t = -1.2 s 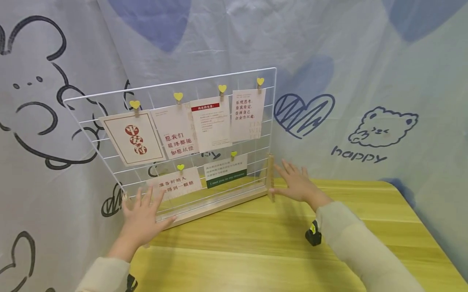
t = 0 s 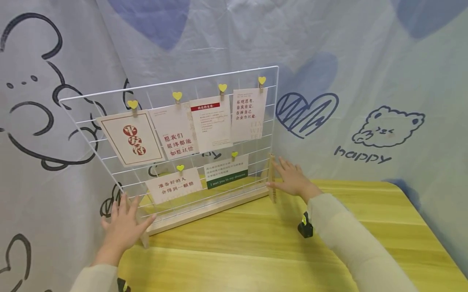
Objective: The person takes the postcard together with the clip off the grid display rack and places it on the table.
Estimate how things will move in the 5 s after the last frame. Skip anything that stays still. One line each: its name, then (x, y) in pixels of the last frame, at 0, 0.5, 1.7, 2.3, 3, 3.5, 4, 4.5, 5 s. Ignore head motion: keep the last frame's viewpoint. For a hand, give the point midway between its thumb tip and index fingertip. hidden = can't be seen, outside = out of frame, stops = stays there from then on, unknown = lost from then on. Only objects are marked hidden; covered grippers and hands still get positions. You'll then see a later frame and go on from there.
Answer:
left hand: (149, 201) (141, 198) (140, 193) stops
right hand: (265, 170) (263, 166) (260, 158) (260, 158) unknown

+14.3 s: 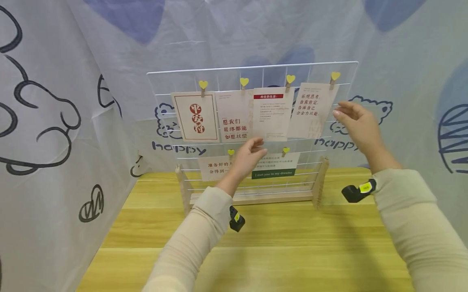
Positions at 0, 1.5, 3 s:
left hand: (262, 143) (282, 135) (289, 133)
right hand: (329, 109) (332, 77) (325, 77)

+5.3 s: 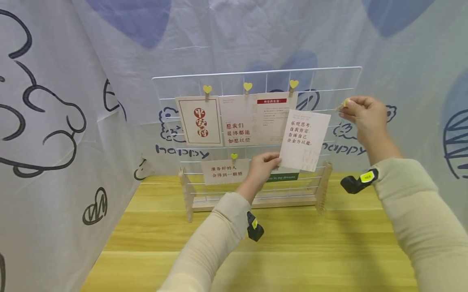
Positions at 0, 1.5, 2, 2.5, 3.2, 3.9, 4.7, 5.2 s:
white postcard with four lines of red text: (304, 140) (266, 172) (253, 186) (240, 200) (219, 220) (202, 232) (191, 247) (188, 251)
wooden clip with yellow heart: (342, 105) (330, 163) (328, 179) (323, 194) (320, 209) (320, 223) (321, 233) (322, 235)
left hand: (278, 156) (249, 190) (238, 202) (226, 215) (207, 234) (192, 246) (179, 259) (175, 264)
right hand: (338, 103) (326, 159) (324, 175) (317, 188) (315, 203) (313, 216) (316, 226) (316, 228)

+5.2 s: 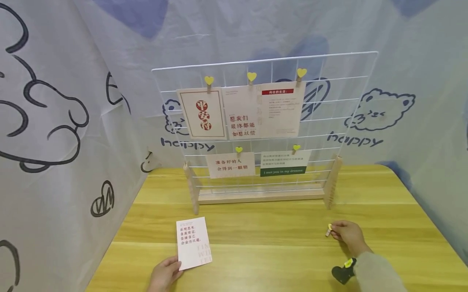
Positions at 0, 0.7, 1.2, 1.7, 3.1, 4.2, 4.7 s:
left hand: (181, 255) (178, 254) (177, 252) (177, 248) (191, 222) (212, 194) (222, 177)
right hand: (323, 222) (326, 224) (326, 223) (329, 224) (322, 200) (311, 173) (309, 158)

